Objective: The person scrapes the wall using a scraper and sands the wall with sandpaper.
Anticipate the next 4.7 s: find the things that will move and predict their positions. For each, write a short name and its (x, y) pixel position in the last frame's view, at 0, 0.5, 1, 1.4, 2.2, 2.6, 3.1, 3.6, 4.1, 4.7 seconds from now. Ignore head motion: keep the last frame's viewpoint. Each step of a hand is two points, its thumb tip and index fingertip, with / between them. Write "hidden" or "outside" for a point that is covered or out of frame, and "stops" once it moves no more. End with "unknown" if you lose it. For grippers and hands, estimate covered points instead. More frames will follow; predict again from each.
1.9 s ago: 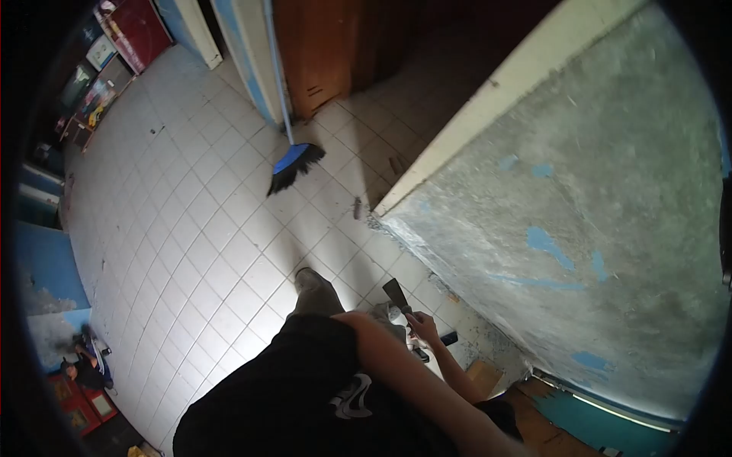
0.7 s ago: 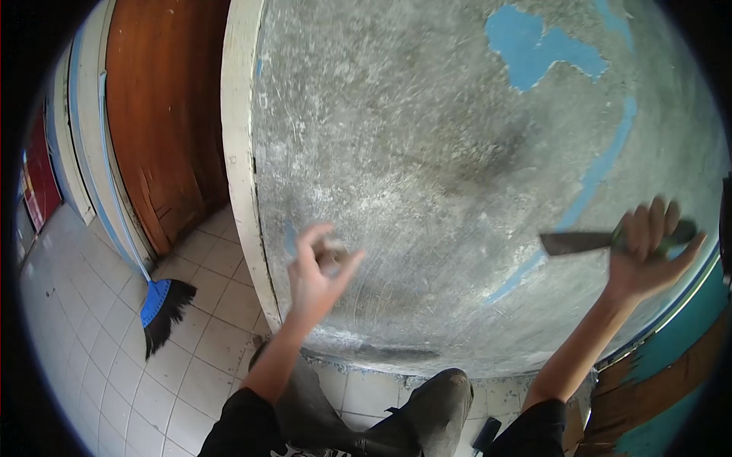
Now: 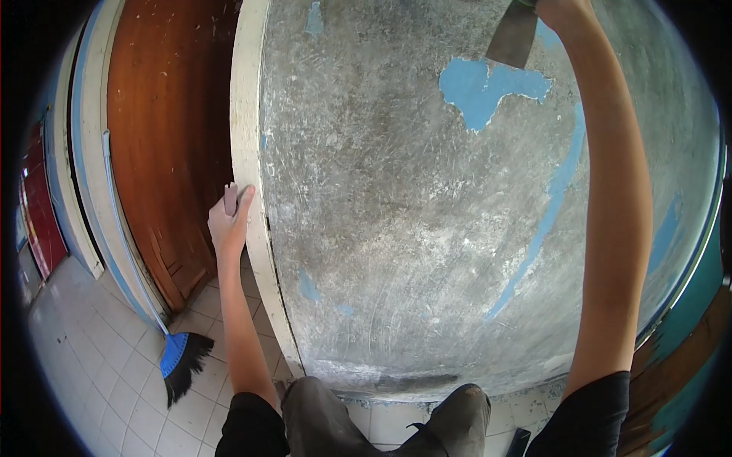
metal scraper with green and gray handle: (517, 23) (492, 16) (488, 17) (492, 8) (463, 31) (470, 31) (420, 221) (457, 195) (443, 179) (467, 150)
rolled piece of sandpaper: (230, 199) (233, 201) (234, 201) (233, 198) (373, 225) (371, 224) (330, 264) (321, 292) (326, 299) (312, 299)
left hand: (251, 187)/(240, 201) (253, 188)/(243, 195) (250, 187)/(238, 189) (251, 185)/(234, 182) (399, 235)/(347, 174) (392, 235)/(343, 176) (342, 257)/(320, 219) (334, 284)/(324, 260) (340, 292)/(334, 274) (335, 292)/(335, 285)

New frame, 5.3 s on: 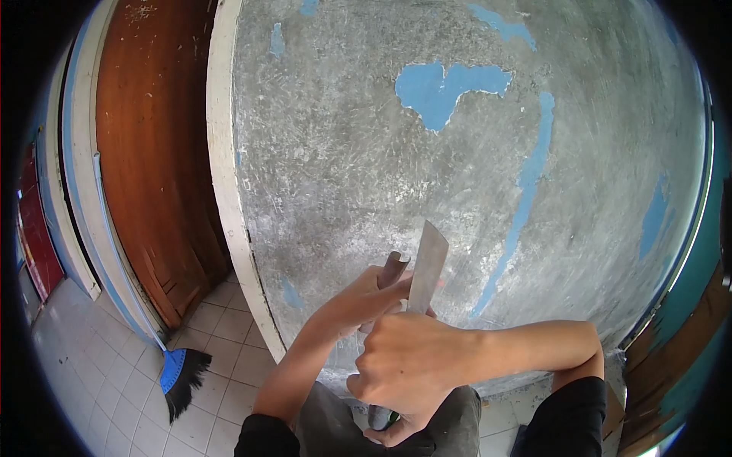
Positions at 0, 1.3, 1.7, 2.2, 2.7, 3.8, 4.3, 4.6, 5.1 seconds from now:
metal scraper with green and gray handle: (419, 299) (444, 215) (445, 210) (455, 219) (459, 205) (455, 199) (444, 207) (447, 187) (442, 208)
rolled piece of sandpaper: (392, 271) (411, 187) (414, 187) (427, 193) (427, 175) (423, 165) (414, 175) (418, 150) (410, 171)
left hand: (415, 264)/(430, 279) (439, 190)/(434, 215) (437, 182)/(431, 203) (453, 187)/(447, 209) (452, 176)/(445, 210) (451, 169)/(443, 199) (440, 173)/(425, 208) (442, 152)/(430, 191) (437, 169)/(425, 206)
right hand: (375, 425)/(390, 380) (451, 235)/(442, 210) (454, 235)/(446, 207) (459, 236)/(457, 209) (464, 227)/(461, 201) unknown

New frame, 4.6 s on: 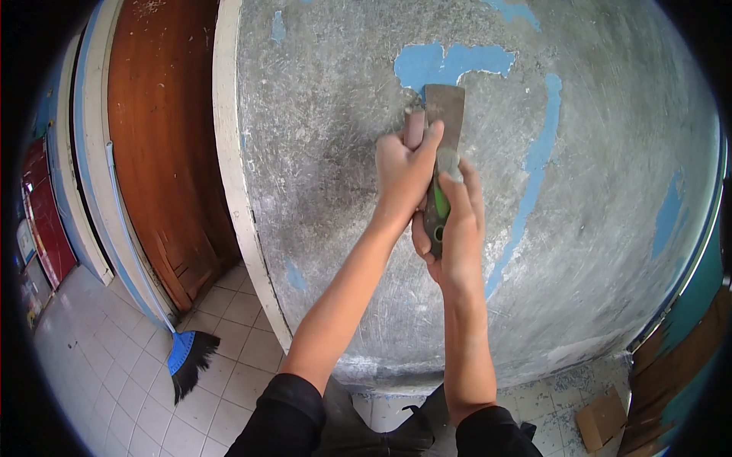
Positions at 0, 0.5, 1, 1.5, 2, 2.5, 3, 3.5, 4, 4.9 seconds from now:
metal scraper with green and gray handle: (444, 165) (439, 186) (449, 192) (464, 214) (468, 182) (461, 153) (475, 156) (476, 179) (454, 195) (447, 198)
rolled piece of sandpaper: (414, 128) (407, 149) (418, 157) (437, 179) (441, 142) (431, 115) (439, 107) (437, 131) (418, 154) (411, 158)
left hand: (439, 129)/(427, 169) (434, 147)/(422, 185) (443, 146)/(434, 187) (460, 165)/(445, 201) (468, 136)/(456, 166) (453, 112)/(440, 154) (467, 116)/(459, 147) (464, 126)/(454, 170) (448, 144)/(433, 175) (439, 135)/(428, 177)
right hand: (453, 185)/(448, 163) (445, 205)/(445, 181) (454, 211)/(452, 187) (467, 225)/(464, 201) (477, 190)/(471, 169) (469, 173)/(459, 152) (482, 177)/(476, 153) (483, 198)/(476, 171) (461, 206)/(451, 178) (455, 209)/(448, 182)

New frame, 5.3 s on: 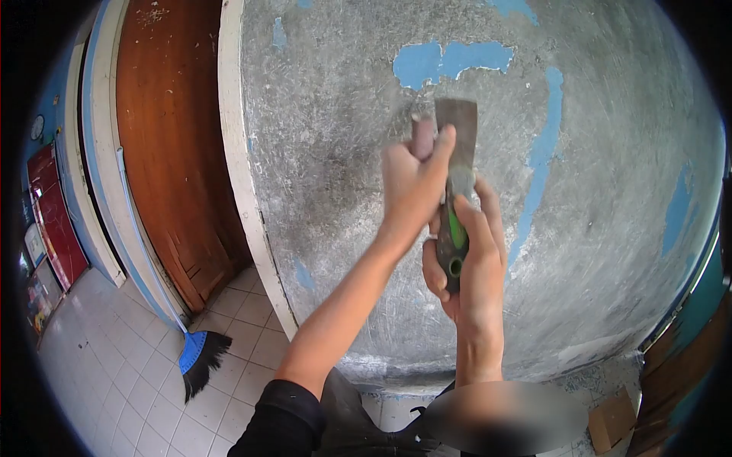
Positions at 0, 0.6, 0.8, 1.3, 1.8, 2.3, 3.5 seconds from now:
metal scraper with green and gray handle: (459, 187) (448, 197) (455, 194) (534, 144) (606, 81) (573, 78) hidden
rolled piece of sandpaper: (422, 137) (408, 164) (395, 200) (413, 291) (400, 377) (384, 385) hidden
left hand: (450, 123)/(437, 166) (438, 151)/(420, 189) (428, 177)/(426, 194) (438, 290)/(445, 292) (411, 385)/(425, 367) (395, 395)/(407, 384) unknown
right hand: (464, 189)/(458, 166) (453, 225)/(456, 191) (484, 227)/(488, 196) (594, 98)/(574, 114) (663, 73)/(643, 76) (644, 74)/(621, 76) unknown

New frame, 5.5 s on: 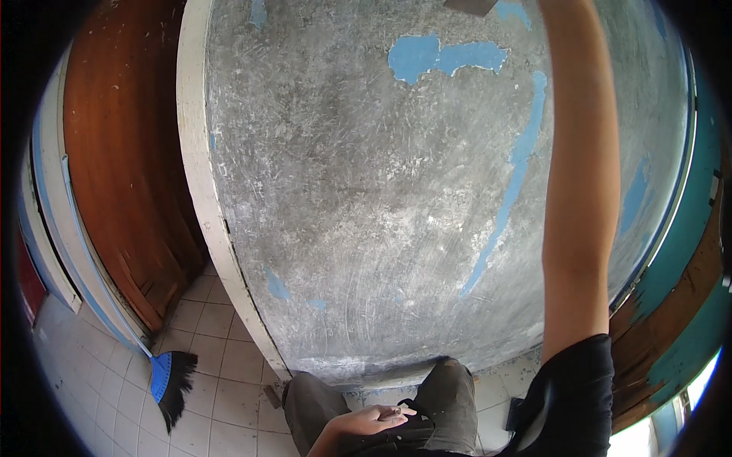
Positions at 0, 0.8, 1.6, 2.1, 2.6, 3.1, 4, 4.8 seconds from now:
metal scraper with green and gray handle: (471, 7) (466, 24) (419, 5) outside outside (350, 33) (471, 35) (371, 139)
rolled piece of sandpaper: (391, 414) (395, 421) (393, 419) (389, 421) (393, 414) (394, 417) (388, 422) (380, 423)
left hand: (404, 419)/(413, 413) (411, 428)/(424, 422) (406, 428)/(416, 421) (404, 429)/(416, 423) (404, 421)/(412, 414) (408, 424)/(420, 417) (399, 433)/(411, 424) (390, 426)/(398, 418)

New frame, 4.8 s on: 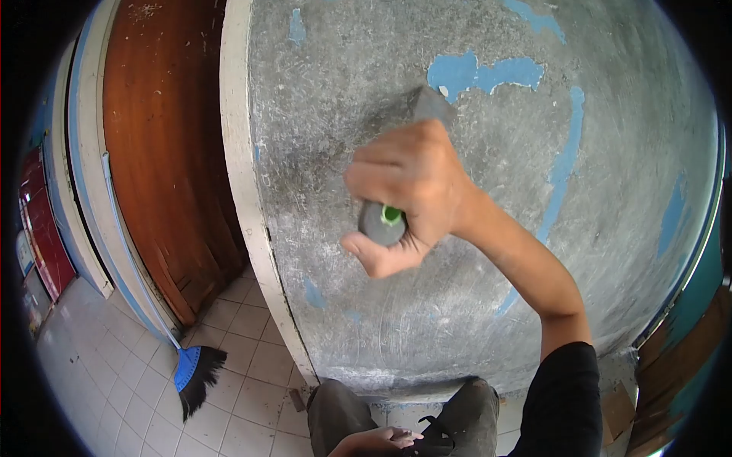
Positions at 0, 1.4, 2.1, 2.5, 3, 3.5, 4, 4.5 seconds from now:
metal scraper with green and gray handle: (409, 160) (388, 198) (403, 162) (373, 198) (403, 184) (402, 147) (418, 134) (415, 128)
left hand: (409, 441)/(418, 433) (415, 446)/(425, 442) (416, 448)/(425, 445) (414, 446)/(424, 443) (414, 448)/(425, 445) (414, 454)/(424, 450) stops
right hand: (349, 253)/(384, 209) (340, 288)/(375, 229) (348, 259)/(387, 205) (334, 308)/(368, 240) (343, 262)/(380, 201) (350, 240)/(386, 186) (354, 250)/(387, 182) (343, 211)/(391, 166)

